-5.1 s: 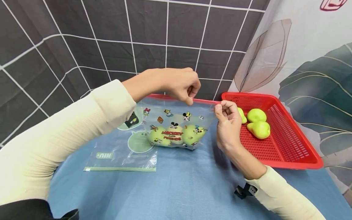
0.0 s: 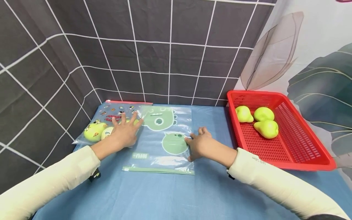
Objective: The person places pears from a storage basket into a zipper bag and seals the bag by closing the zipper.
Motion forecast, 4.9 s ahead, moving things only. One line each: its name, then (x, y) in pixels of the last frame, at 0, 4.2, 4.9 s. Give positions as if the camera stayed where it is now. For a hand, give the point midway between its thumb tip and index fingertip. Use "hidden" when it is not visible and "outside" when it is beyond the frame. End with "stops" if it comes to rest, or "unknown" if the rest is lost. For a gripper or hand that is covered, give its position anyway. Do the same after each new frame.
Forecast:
zipper bag with green print: (163, 138) (183, 146) (185, 135)
green pear: (268, 129) (276, 115) (251, 83)
left hand: (140, 127) (191, 142) (201, 114)
right hand: (189, 150) (281, 114) (260, 84)

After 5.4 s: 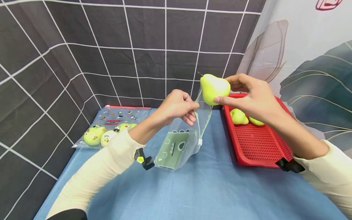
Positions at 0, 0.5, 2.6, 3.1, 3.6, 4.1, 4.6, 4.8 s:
zipper bag with green print: (183, 136) (185, 132) (187, 120) stops
green pear: (215, 89) (208, 104) (184, 136) stops
green pear: (256, 121) hidden (257, 117) (256, 113) (256, 110) (255, 106) (240, 83) (234, 71)
left hand: (197, 110) (197, 103) (189, 86) (188, 89) stops
right hand: (223, 90) (217, 97) (261, 115) unknown

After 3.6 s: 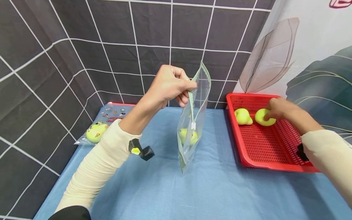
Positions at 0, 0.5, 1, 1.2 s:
green pear: (261, 110) (260, 106) (247, 83) (241, 70)

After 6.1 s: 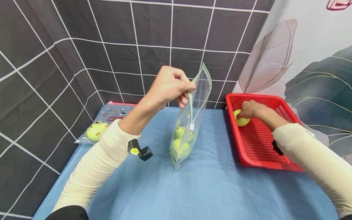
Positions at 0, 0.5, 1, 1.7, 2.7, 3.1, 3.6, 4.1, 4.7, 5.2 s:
zipper bag with green print: (188, 120) (188, 120) (187, 120) (188, 121) (189, 122) (189, 122) (187, 120) (187, 120) (187, 118) (185, 108)
green pear: (241, 118) (242, 112) (244, 89) (231, 65) (210, 74) (207, 86) (190, 132) (191, 132) (190, 129) (184, 119)
left hand: (195, 89) (195, 89) (195, 89) (195, 89) (194, 89) (192, 87) (190, 85) (191, 84) (181, 80) (170, 79)
right hand: (244, 117) (246, 111) (252, 85) (240, 62) (220, 72) (219, 82) (222, 89) (202, 125) (208, 117) (221, 86)

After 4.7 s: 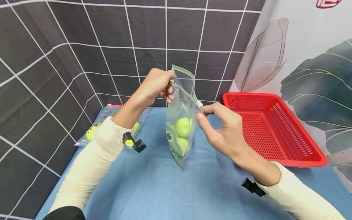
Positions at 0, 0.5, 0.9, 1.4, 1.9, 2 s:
zipper bag with green print: (182, 117) (181, 107) (177, 107) stops
green pear: (184, 127) (179, 118) (174, 118) stops
left hand: (176, 80) (164, 80) (170, 78) (171, 76) (202, 71) (205, 73)
right hand: (202, 115) (215, 85) (213, 82) (216, 80) (214, 84) (214, 84)

